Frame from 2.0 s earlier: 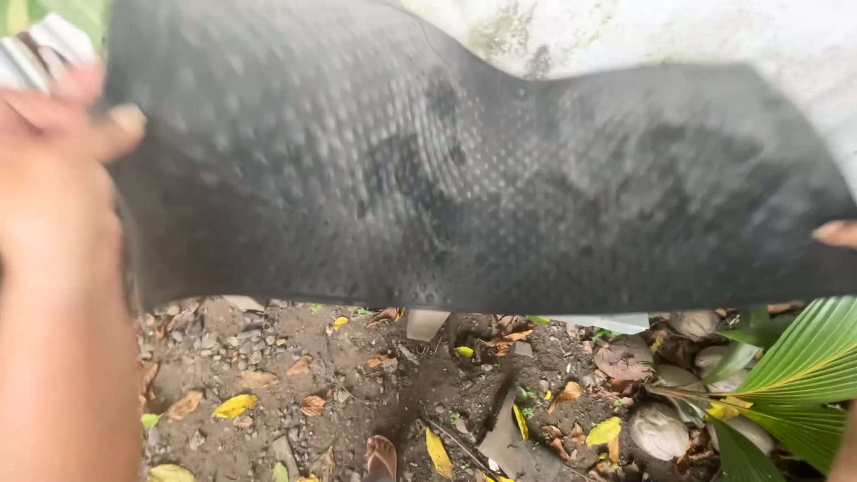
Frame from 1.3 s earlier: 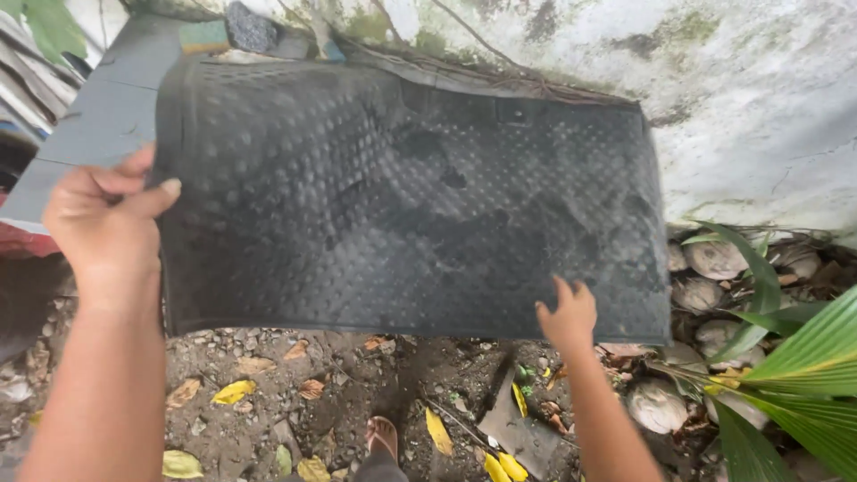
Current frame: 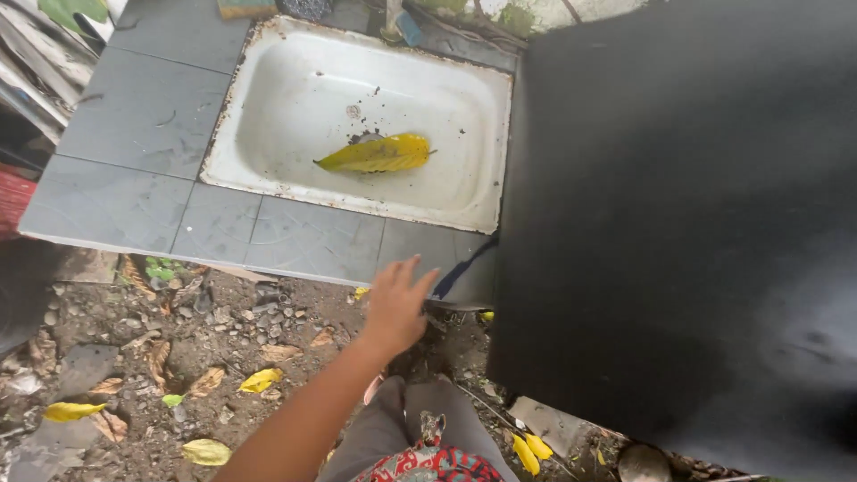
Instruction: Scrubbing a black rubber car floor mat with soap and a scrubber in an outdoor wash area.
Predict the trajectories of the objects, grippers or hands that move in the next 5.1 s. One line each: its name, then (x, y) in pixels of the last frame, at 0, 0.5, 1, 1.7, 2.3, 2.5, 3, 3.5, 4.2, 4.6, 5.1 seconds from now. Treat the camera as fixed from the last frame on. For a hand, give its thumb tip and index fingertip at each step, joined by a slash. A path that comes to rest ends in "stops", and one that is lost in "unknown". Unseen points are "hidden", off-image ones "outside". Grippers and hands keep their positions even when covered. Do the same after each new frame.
black rubber car floor mat: hidden hidden (711, 205) (651, 220) (639, 216) (623, 217) (664, 220) (721, 217) (627, 206) (592, 212) (551, 173)
dark blue cloth rag: (462, 268) (514, 232) (298, 249) (312, 222) stops
left hand: (423, 315)/(436, 268) (501, 228)/(503, 232) (276, 253)/(270, 246) (565, 248)/(503, 135) (400, 240)/(427, 181) (385, 216)/(406, 161) (423, 194)/(442, 141) (503, 138)/(503, 59) (521, 268)/(506, 217) (459, 291)/(423, 255) (279, 55)/(248, 9)

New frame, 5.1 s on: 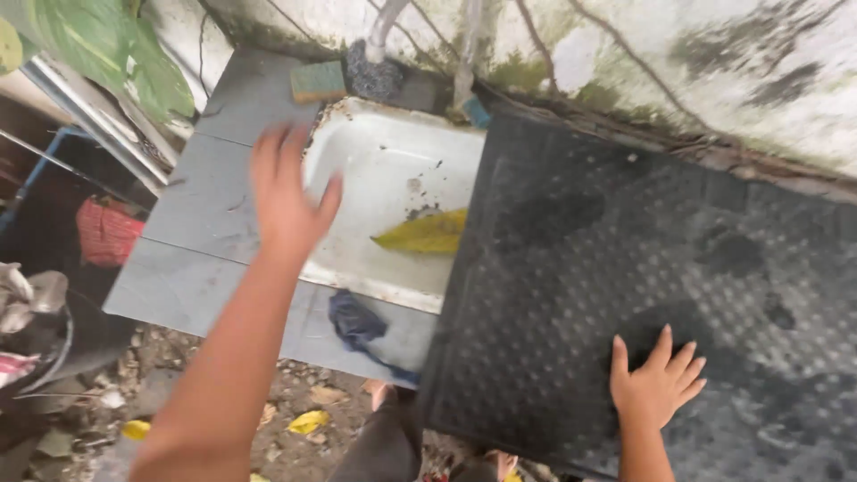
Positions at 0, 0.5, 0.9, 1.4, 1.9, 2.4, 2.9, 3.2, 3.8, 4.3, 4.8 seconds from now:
gooseneck faucet with blue handle: (428, 27) (454, 11) (464, 18) (491, 15) (483, 27) stops
left hand: (338, 162)/(309, 121) outside/(420, 1) (446, 10)/(447, 31) (521, 7)/outside (394, 76)/(385, 86) (446, 164)/(459, 160) (460, 116)/(475, 114) (454, 106)/(473, 103) (474, 107)/(476, 111) (455, 119)/(452, 116) (490, 113)/(500, 115)
right hand: (619, 341)/(670, 325) (612, 328)/(661, 318) (611, 326)/(657, 317) (610, 325)/(658, 317) (617, 319)/(641, 309) (477, 77)/(497, 43) (468, 53)/(486, 28) (479, 31)/(494, 15) (469, 86)/(480, 78) (437, 133)/(447, 128) (481, 108)/(444, 114)

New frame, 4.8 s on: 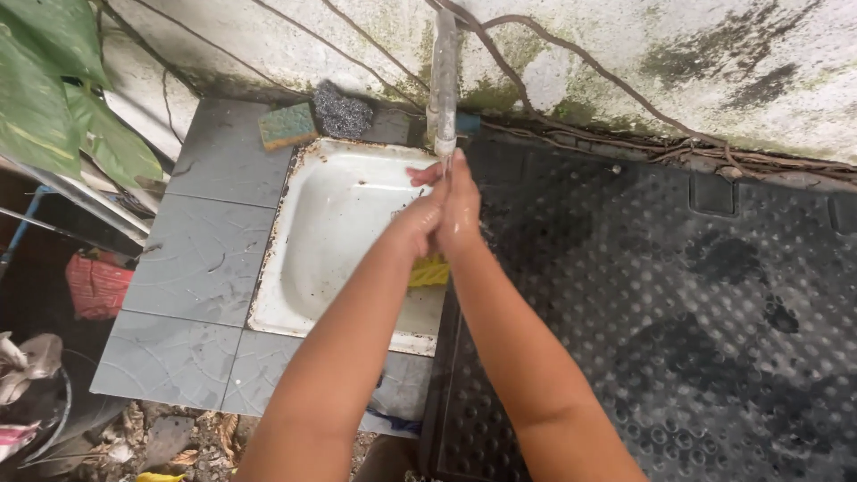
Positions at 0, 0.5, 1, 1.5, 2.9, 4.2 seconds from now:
large yellow leaf: (428, 273) (428, 273) (428, 273) (428, 273) (358, 213) (161, 339)
left hand: (464, 168)/(475, 163) (440, 166)/(473, 160) (451, 204)/(444, 189) (491, 187)/(479, 166) (370, 235)/(372, 224) (186, 363)/(133, 343)
right hand: (455, 158)/(418, 167) (438, 180)/(438, 162) (422, 179)/(414, 181) (430, 200)/(440, 176) (406, 203)/(425, 190) (462, 180)/(454, 208)

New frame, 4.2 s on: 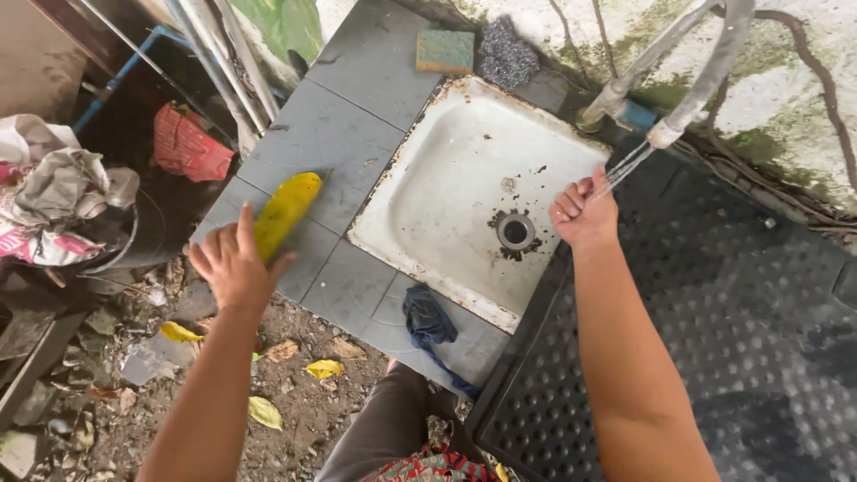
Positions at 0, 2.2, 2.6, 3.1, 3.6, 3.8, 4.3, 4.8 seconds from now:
dark blue cloth rag: (430, 320) (541, 248) (585, 218) (602, 188) (581, 175) (577, 193) (620, 195) (566, 197)
large yellow leaf: (284, 214) (286, 236) stops
left hand: (278, 244)/(246, 208) (525, 221)/(528, 208) (581, 170)/(580, 187) (585, 162)/(565, 158) (567, 173)/(560, 194) (555, 175)/(553, 202) (606, 190)/(604, 189) (546, 157)/(539, 186)
right hand: (600, 167)/(583, 192) (565, 203)/(563, 215) (582, 181)/(575, 202) (603, 183)/(596, 193) (549, 174)/(543, 182) (551, 165)/(551, 182) (618, 172)/(595, 166) (554, 162)/(546, 182)

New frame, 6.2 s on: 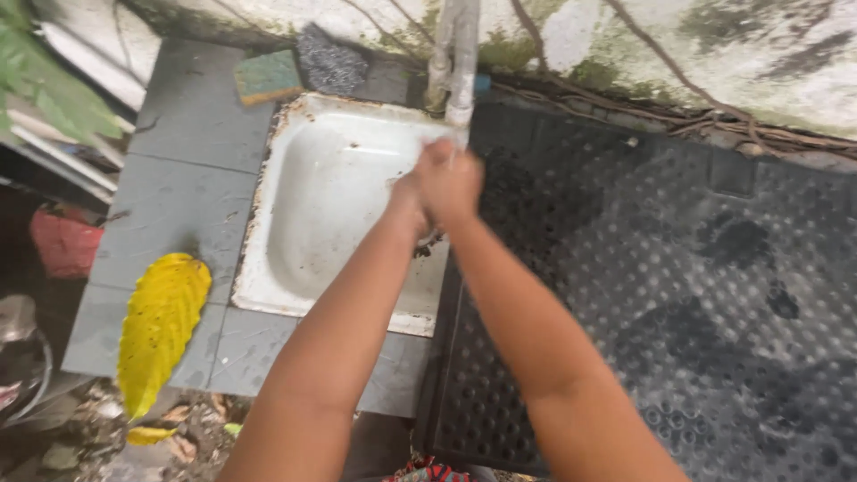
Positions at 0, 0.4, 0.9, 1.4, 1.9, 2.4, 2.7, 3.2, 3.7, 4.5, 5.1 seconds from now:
dark blue cloth rag: (428, 201) (444, 165) (457, 173) (447, 177) (464, 160) (437, 152) (424, 170) (457, 168) (412, 176) (471, 162) (403, 183)
left hand: (443, 147)/(459, 161) (448, 155)/(442, 140) (412, 155)/(423, 165) (444, 166)/(437, 175) (453, 174)/(443, 184) (462, 147)/(458, 151) (454, 148)/(452, 147) (455, 143)/(442, 132) (387, 179)/(414, 196) (473, 152)/(464, 138) (425, 153)/(428, 169)
right hand: (418, 148)/(423, 160) (469, 141)/(447, 148) (448, 147)/(449, 138) (476, 110)/(470, 131) (459, 168)/(470, 141) (434, 146)/(432, 158) (426, 152)/(429, 167) (475, 126)/(446, 133) (410, 167)/(415, 179) (491, 147)/(456, 162) (390, 158)/(394, 179)

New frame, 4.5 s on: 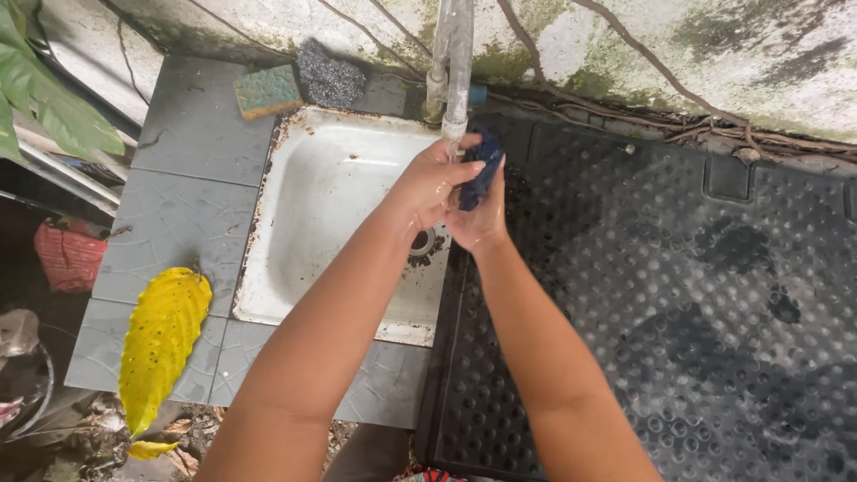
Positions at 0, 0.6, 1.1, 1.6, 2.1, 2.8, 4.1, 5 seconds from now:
dark blue cloth rag: (479, 170) (412, 192) (452, 187) (431, 184) (458, 173) (449, 172) (439, 171) (453, 171)
left hand: (481, 161)/(472, 147) (433, 161)/(435, 177) (465, 142)/(456, 159) (425, 158)/(435, 170) (440, 154)/(449, 154) (419, 167)/(429, 166) (402, 165)/(469, 153) (444, 158)/(456, 164)
right hand: (498, 156)/(464, 170) (398, 167)/(402, 188) (478, 166)/(436, 166) (433, 152)/(424, 175) (446, 172)/(453, 147) (433, 163)/(434, 157) (477, 132)/(442, 120) (445, 187)/(471, 147)

